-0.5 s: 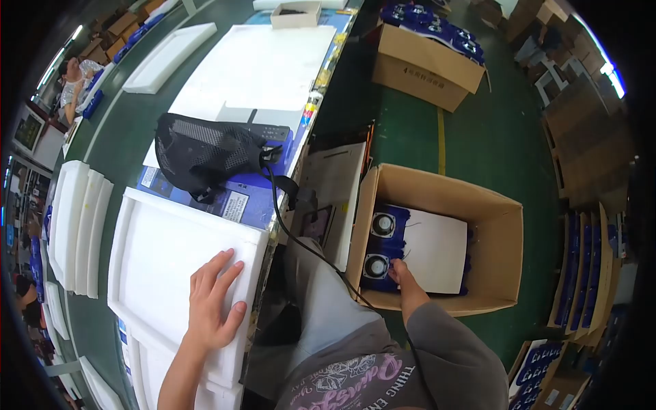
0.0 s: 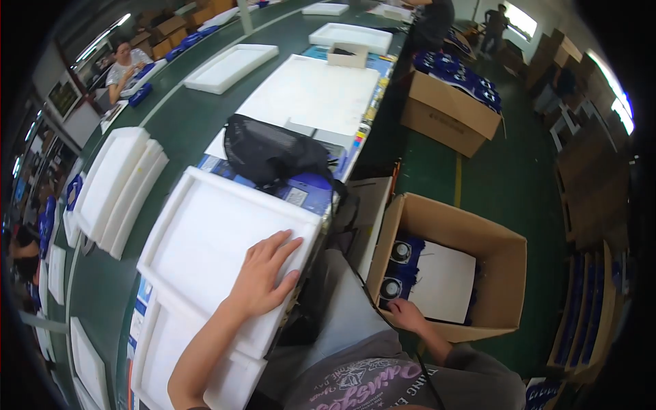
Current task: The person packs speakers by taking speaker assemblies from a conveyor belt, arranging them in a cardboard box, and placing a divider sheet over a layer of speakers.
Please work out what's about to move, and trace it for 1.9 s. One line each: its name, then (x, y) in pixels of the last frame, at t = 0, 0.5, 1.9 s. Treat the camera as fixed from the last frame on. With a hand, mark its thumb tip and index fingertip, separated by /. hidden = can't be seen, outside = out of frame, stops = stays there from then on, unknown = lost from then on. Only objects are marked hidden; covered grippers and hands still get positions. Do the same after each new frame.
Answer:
blue twin-speaker assembly: (399, 271) (388, 283) (388, 283)
left hand: (295, 274)/(298, 240) (291, 278)/(291, 245) (281, 277)/(285, 253)
right hand: (392, 307)/(390, 305) (319, 344)/(311, 332) (303, 331)/(302, 321)

